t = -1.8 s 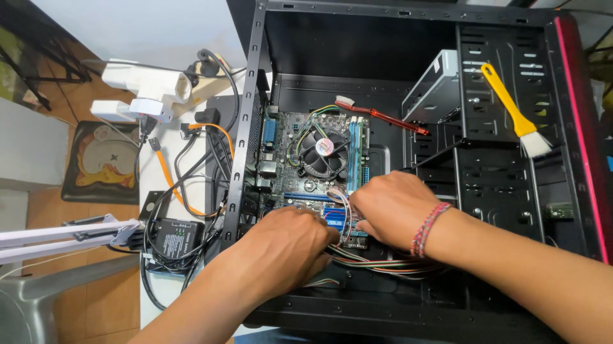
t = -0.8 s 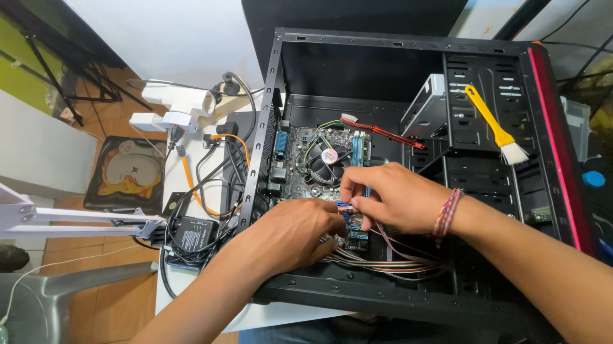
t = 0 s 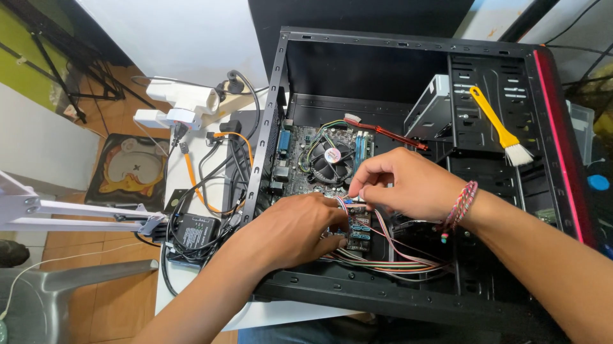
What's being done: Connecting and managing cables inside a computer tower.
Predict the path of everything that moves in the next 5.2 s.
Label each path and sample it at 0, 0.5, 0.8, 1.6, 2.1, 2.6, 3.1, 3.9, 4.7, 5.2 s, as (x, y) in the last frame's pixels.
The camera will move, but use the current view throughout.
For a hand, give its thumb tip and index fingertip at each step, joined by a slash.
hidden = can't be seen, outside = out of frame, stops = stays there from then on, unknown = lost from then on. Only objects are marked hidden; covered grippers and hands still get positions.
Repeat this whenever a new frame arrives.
bundle of multicolored wires: (383, 230) (383, 228) (385, 231) (382, 229) (384, 233) (369, 254) (368, 255) (373, 223) (368, 248) (367, 249)
left hand: (341, 246)/(334, 233) (331, 237)/(332, 222) (331, 237)/(324, 230) (329, 255)/(337, 225) (326, 258)/(343, 219) (326, 273)/(336, 235) (329, 269)/(341, 239) (340, 226)/(351, 214) (330, 228)/(355, 210) (328, 227)/(347, 206)
right hand: (365, 196)/(356, 200) (374, 216)/(353, 211) (383, 224)/(370, 210) (381, 213)/(366, 204) (355, 210)/(351, 200) (341, 215)/(345, 208) (347, 209)/(346, 198) (361, 196)/(358, 176) (342, 222)/(369, 188) (355, 214)/(367, 199)

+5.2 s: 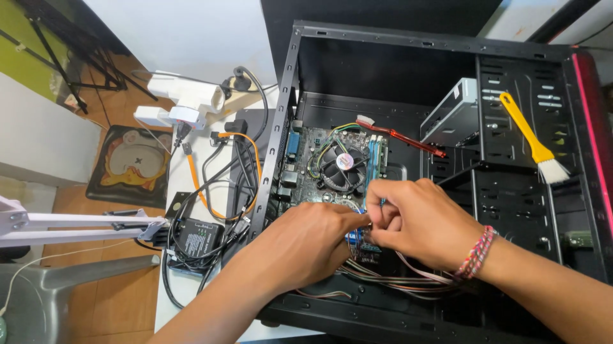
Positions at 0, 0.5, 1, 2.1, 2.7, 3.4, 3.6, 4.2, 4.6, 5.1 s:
bundle of multicolored wires: (383, 275) (379, 279) (381, 270) (363, 262) (356, 262) (356, 262) (356, 262) (358, 265) (355, 264) (359, 257)
left hand: (341, 250)/(362, 226) (338, 249)/(370, 227) (336, 242)/(345, 218) (325, 264)/(354, 241) (328, 269)/(340, 253) (328, 268)/(341, 252) (329, 267)/(339, 254) (333, 266)/(329, 268) (334, 261)/(327, 256) (332, 252)/(327, 243)
right hand: (370, 235)/(384, 219) (381, 257)/(360, 253) (392, 271)/(388, 262) (383, 248)/(384, 250) (373, 249)/(372, 252) (372, 249)/(370, 252) (370, 252)/(368, 253) (371, 257)/(361, 250) (365, 251)/(366, 255) (376, 248)/(366, 244)

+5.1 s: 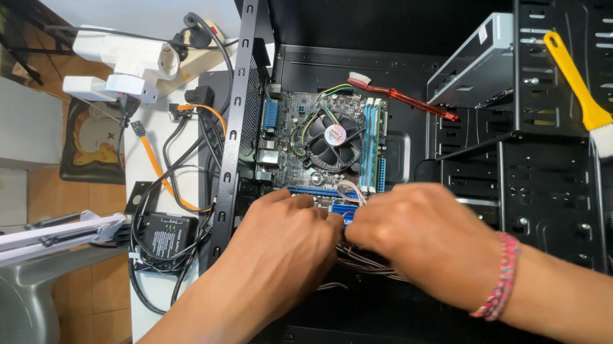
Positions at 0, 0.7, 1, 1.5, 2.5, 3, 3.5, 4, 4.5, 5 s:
bundle of multicolored wires: (356, 256) (353, 252) (349, 249) (346, 246) (345, 243) (345, 249) (340, 260) (335, 252) (336, 234) (341, 236)
left hand: (323, 250)/(316, 240) (316, 254)/(305, 250) (317, 266)/(304, 256) (320, 264)/(309, 252) (321, 257)/(312, 253) (319, 255)/(305, 252) (301, 206)/(315, 176) (293, 198)/(324, 170) (311, 205)/(328, 187) (327, 220)/(335, 202)
right hand: (378, 245)/(366, 240) (393, 258)/(388, 248) (371, 262)/(363, 239) (368, 246)/(369, 239) (368, 242)/(362, 236) (366, 244)/(371, 238) (361, 249)/(338, 227) (372, 253)/(350, 240) (378, 274)/(392, 264) (376, 289)/(383, 275)

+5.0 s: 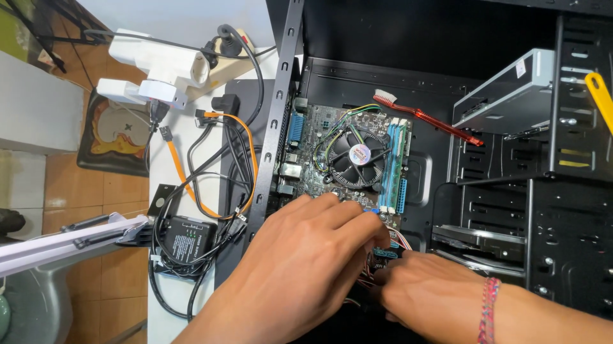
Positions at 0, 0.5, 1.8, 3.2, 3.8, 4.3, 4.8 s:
bundle of multicolored wires: (369, 269) (398, 260) (379, 300) (464, 328) (444, 291) (433, 273) (434, 270)
left hand: (365, 260)/(375, 244) (358, 265)/(369, 228) (400, 245)/(387, 226) (525, 158)/(489, 151) (469, 143)/(457, 130) (452, 120)/(444, 117) (446, 113)/(437, 110)
right hand: (396, 321)/(403, 307) (406, 274)/(390, 238) (390, 284)/(388, 261) outside (472, 164)/(482, 151) (431, 133)/(424, 121) (441, 128)/(433, 115)

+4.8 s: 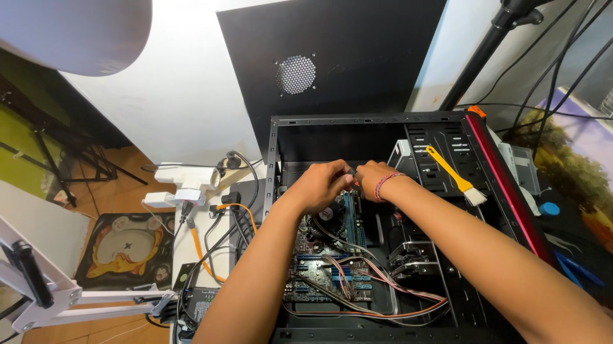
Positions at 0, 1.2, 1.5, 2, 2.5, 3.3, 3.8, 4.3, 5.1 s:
bundle of multicolored wires: (374, 268) (386, 276) (386, 277) stops
left hand: (350, 177)/(348, 178) (374, 193)/(375, 188) (372, 197)/(379, 189) (371, 197)/(376, 190) (367, 203)/(374, 194) (367, 199)/(373, 191) (370, 203)/(378, 196) stops
right hand: (364, 193)/(359, 187) (407, 185)/(409, 183) (404, 191)/(409, 187) (403, 191)/(407, 186) (400, 191)/(405, 185) (406, 193)/(410, 186) stops

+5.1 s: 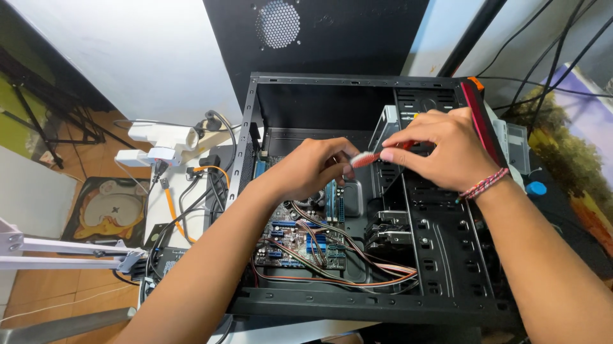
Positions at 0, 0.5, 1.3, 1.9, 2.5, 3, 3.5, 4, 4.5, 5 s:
red toothbrush: (395, 147) (400, 145) (403, 145) (397, 150) (393, 151) (399, 147) (409, 136) (398, 153) (394, 160) (400, 155)
left hand: (347, 167)/(356, 158) (347, 165)/(354, 156) (350, 169)/(361, 152) (349, 172)/(360, 149) (349, 172)/(361, 151) (351, 172)/(360, 150) (348, 176)/(356, 149) (348, 180)/(355, 140) stops
right hand: (387, 158)/(392, 147) (392, 159)/(398, 146) (390, 161)/(398, 147) (384, 164)/(392, 150) (383, 166)/(391, 153) (389, 161)/(398, 148) (400, 147)/(409, 136) (385, 161)/(395, 152) (383, 168)/(392, 160) (387, 164)/(397, 157)

